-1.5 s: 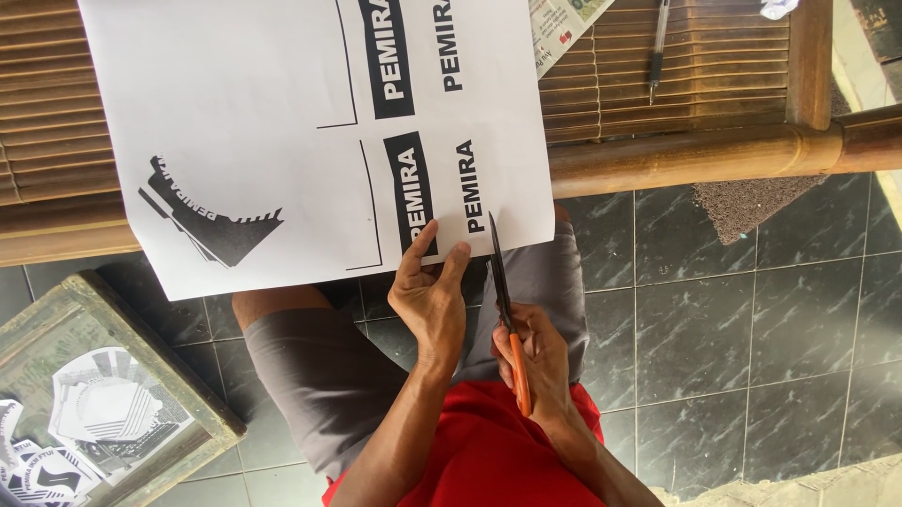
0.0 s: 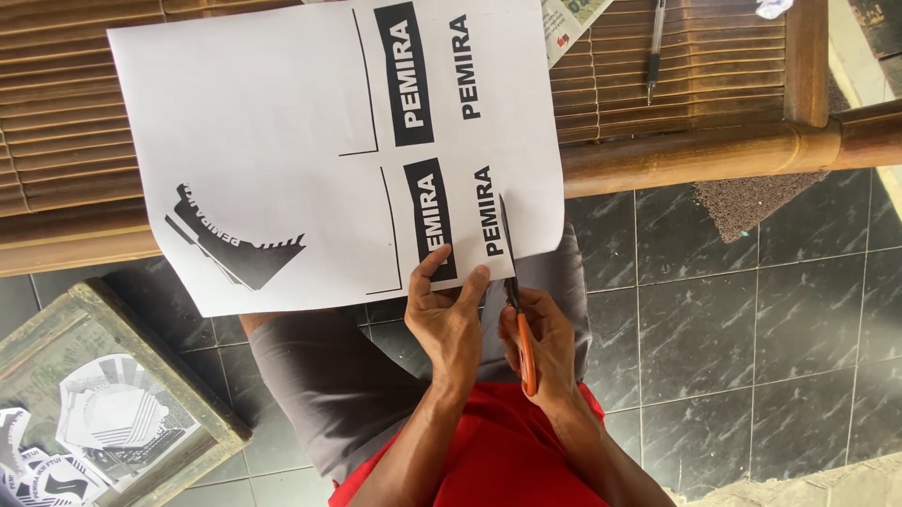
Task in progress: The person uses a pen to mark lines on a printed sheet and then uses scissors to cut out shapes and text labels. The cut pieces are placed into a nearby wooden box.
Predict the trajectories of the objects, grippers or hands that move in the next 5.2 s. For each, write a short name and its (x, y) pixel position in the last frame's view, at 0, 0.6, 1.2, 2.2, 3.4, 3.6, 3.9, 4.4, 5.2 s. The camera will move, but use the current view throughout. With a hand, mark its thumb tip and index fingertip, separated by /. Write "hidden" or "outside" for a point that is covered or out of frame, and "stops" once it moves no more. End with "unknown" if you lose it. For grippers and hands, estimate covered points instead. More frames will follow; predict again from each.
white printed PEMIRA sheet: (341, 155) (347, 161) (354, 165) (324, 102) (330, 124) (330, 126) (332, 127) (354, 121) (314, 125)
orange-handled scissors: (517, 307) (520, 298) (522, 291) (485, 322) (462, 327) (463, 328) (463, 330) (458, 340) (373, 283)
left hand: (480, 276)/(443, 249) (487, 289)/(446, 261) (489, 296)/(450, 266) (392, 302)/(366, 274) (373, 283)/(347, 275) (374, 285)/(347, 276) (375, 286)/(348, 276) (322, 276)/(301, 264) (268, 264)/(230, 248)
right hand: (506, 307)/(506, 296) (506, 297)/(506, 292) (508, 286)/(509, 275) (493, 324)/(474, 321) (457, 342)/(457, 330) (459, 343)/(458, 330) (458, 344)/(458, 330) (460, 351)/(451, 342) (367, 290)/(374, 290)

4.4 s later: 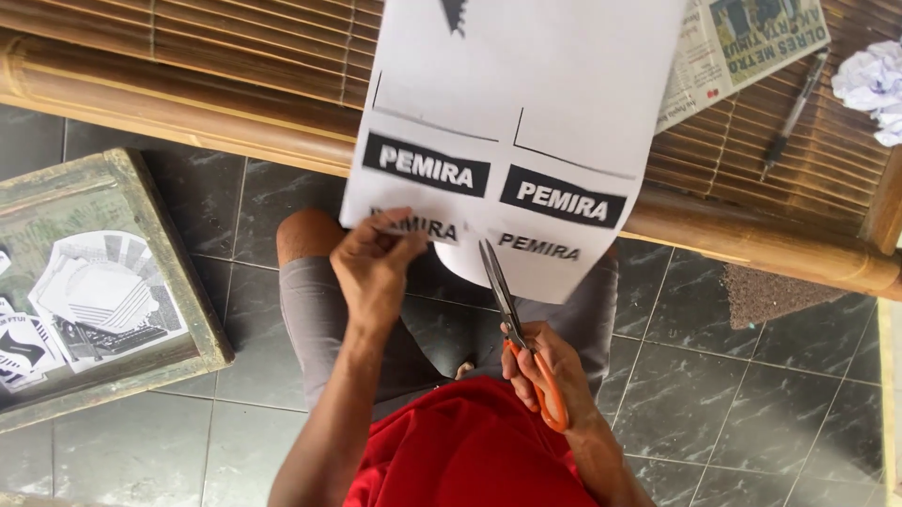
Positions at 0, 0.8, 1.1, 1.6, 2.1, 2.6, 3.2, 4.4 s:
white printed PEMIRA sheet: (519, 96) (474, 84) (473, 83) (473, 82) (476, 80) (475, 79) (472, 75) (447, 51)
orange-handled scissors: (517, 335) (464, 255) (468, 256) (471, 255) (463, 243) (450, 228) (443, 215) (495, 114)
left hand: (422, 230)/(406, 212) (368, 200)/(334, 171) (369, 198)/(334, 170) (370, 194)/(336, 166) (378, 197)/(341, 168) (383, 197)/(346, 167) (390, 198)/(354, 168) (337, 126)/(316, 92)
right hand: (521, 346)/(504, 335) (460, 259)/(457, 261) (464, 262)/(461, 261) (466, 269)/(465, 258) (455, 254)/(454, 246) (441, 240)/(442, 232) (435, 229)/(433, 221) (504, 120)/(494, 136)

